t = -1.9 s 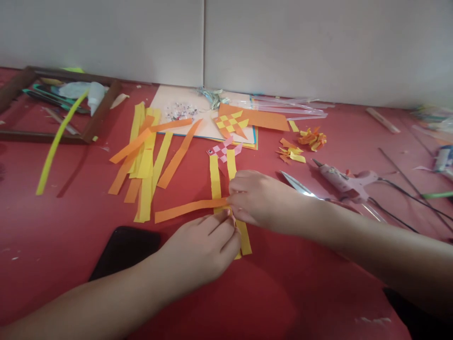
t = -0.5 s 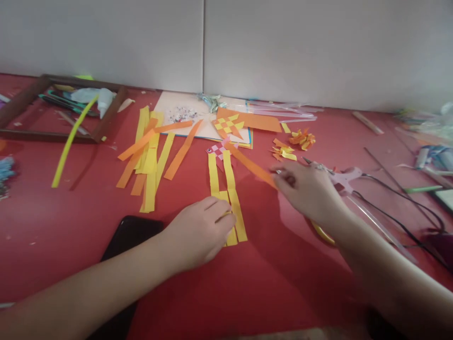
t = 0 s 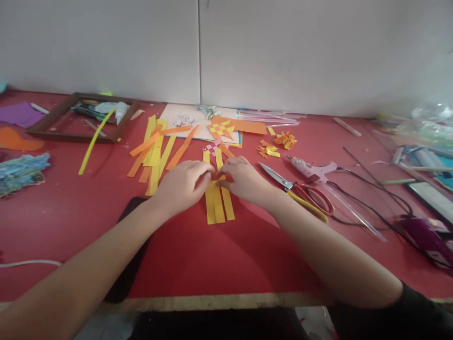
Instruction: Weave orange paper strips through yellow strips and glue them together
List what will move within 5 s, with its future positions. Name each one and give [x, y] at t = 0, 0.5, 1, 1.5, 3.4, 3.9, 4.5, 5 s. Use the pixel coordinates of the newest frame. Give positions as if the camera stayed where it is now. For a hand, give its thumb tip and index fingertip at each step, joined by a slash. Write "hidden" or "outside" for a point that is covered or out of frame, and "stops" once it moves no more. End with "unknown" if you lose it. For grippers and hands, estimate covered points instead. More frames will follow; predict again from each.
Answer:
folded yellow paper strip: [218, 203] [214, 198] [207, 199] [208, 210] [203, 195] [203, 195] [204, 196] [211, 200]
pink hot glue gun: [312, 171] [312, 171] [312, 171] [312, 171] hidden [319, 163] [321, 161] [312, 171]
left hand: [210, 175]/[214, 175] [210, 172]/[208, 181] [215, 184]/[209, 195] [217, 189]/[207, 204] [206, 171]/[202, 184] [208, 172]/[202, 186] [209, 173]/[203, 186] [215, 182]/[211, 190]
right hand: [219, 180]/[218, 179] [223, 177]/[228, 184] [218, 180]/[214, 183] [227, 188]/[222, 194] unknown

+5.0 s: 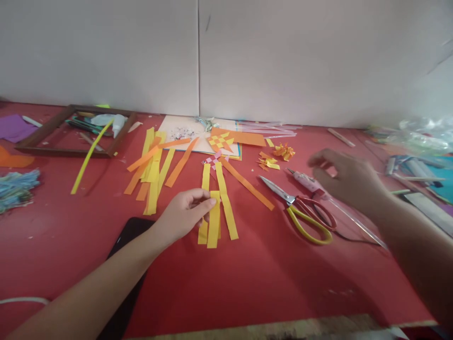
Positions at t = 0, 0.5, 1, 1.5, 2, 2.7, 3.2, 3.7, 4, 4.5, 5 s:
long yellow paper strip: [205, 186] [205, 186] [205, 186] [205, 186] [205, 186] [207, 201] stops
left hand: [217, 200]/[212, 207] [192, 203]/[188, 195] [149, 243]/[146, 214] [153, 238]/[152, 217] [184, 213]/[184, 194] [210, 213]/[212, 195] [207, 210]/[209, 201] [209, 212]/[211, 201] [213, 221]/[212, 206] [212, 221]/[207, 210] [213, 221]/[209, 212]
right hand: [312, 172]/[306, 168] [210, 191]/[217, 190] [212, 195]/[218, 192] [210, 194]/[216, 193] [214, 200]/[215, 197] [220, 217]/[215, 206] [220, 215]/[213, 206] [230, 204]/[223, 203] [230, 205]/[225, 204] [228, 206]/[221, 207] [226, 207]/[221, 208]

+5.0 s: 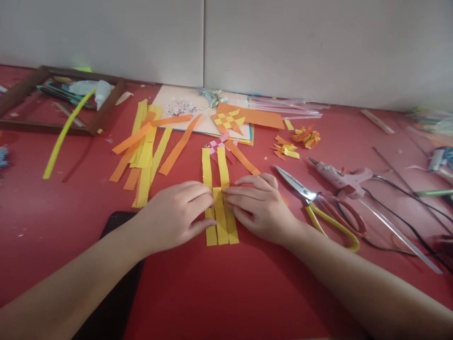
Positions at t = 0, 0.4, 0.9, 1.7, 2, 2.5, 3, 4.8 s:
orange paper strip: [252, 169] [252, 169] [256, 172] [256, 171] [271, 155] [222, 217] [247, 251] [204, 272]
left hand: [216, 220]/[211, 207] [210, 205]/[206, 203] [208, 204]/[207, 202] [202, 188]/[196, 195] [203, 186]/[202, 186] [222, 203]/[196, 199] [240, 257]/[238, 232] [208, 233]/[197, 231]
right hand: [233, 202]/[225, 203] [228, 211]/[223, 203] [252, 177]/[256, 174] [261, 178]/[267, 184] [274, 169]/[277, 173] [225, 223]/[227, 207] [236, 239]/[249, 240] [362, 184]/[341, 170]

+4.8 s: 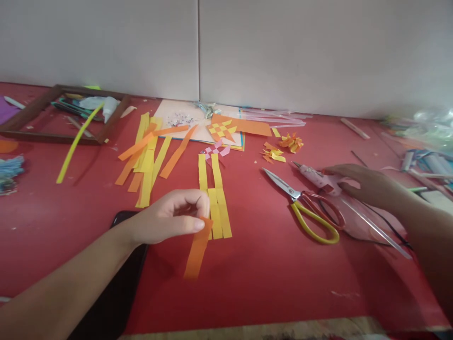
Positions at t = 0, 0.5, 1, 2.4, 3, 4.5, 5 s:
orange paper strip: [198, 247] [191, 254] [169, 232] hidden hidden hidden hidden
pink hot glue gun: [321, 179] [335, 173] [273, 188] hidden [235, 195] hidden hidden
left hand: [202, 224]/[193, 223] [204, 238]/[198, 237] [195, 199]/[197, 194] [220, 231]/[214, 213] [220, 234]/[212, 212] [222, 235]/[212, 214] [222, 233]/[211, 216]
right hand: [342, 184]/[323, 172] [343, 181]/[331, 169] [284, 191]/[274, 188] unknown

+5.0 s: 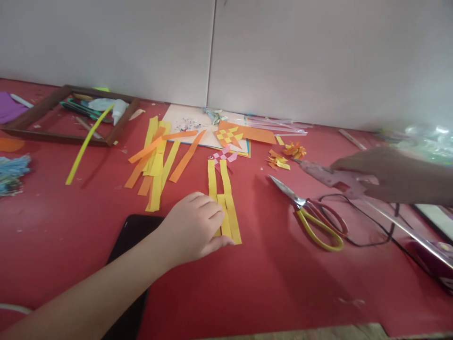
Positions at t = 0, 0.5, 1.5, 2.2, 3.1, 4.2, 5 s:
orange paper strip: hidden hidden [219, 208] [239, 218] [230, 194] [232, 190] [217, 192]
left hand: [234, 239]/[220, 221] [199, 195]/[191, 190] [224, 214]/[205, 209] [222, 205]/[221, 203] [217, 194]/[210, 192] [216, 216]/[216, 204] [211, 190]/[207, 190]

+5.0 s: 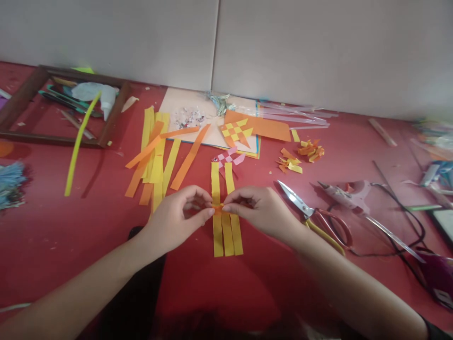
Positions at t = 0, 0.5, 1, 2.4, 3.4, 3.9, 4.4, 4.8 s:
orange paper strip: [221, 207] [223, 206] [225, 207] [228, 207] [231, 206] [232, 206] [231, 207] [235, 206]
left hand: [214, 207]/[210, 203] [213, 206]/[209, 203] [213, 244]/[221, 237] [213, 233]/[215, 217] [215, 231]/[221, 214] [216, 230]/[224, 214] [222, 234]/[227, 214] [226, 239]/[228, 218]
right hand: [224, 205]/[224, 210] [226, 202]/[227, 207] [223, 205]/[228, 207] [223, 205]/[226, 207] [233, 203]/[234, 207] [236, 204]/[236, 210] [236, 203]/[241, 211] [236, 201]/[237, 206]

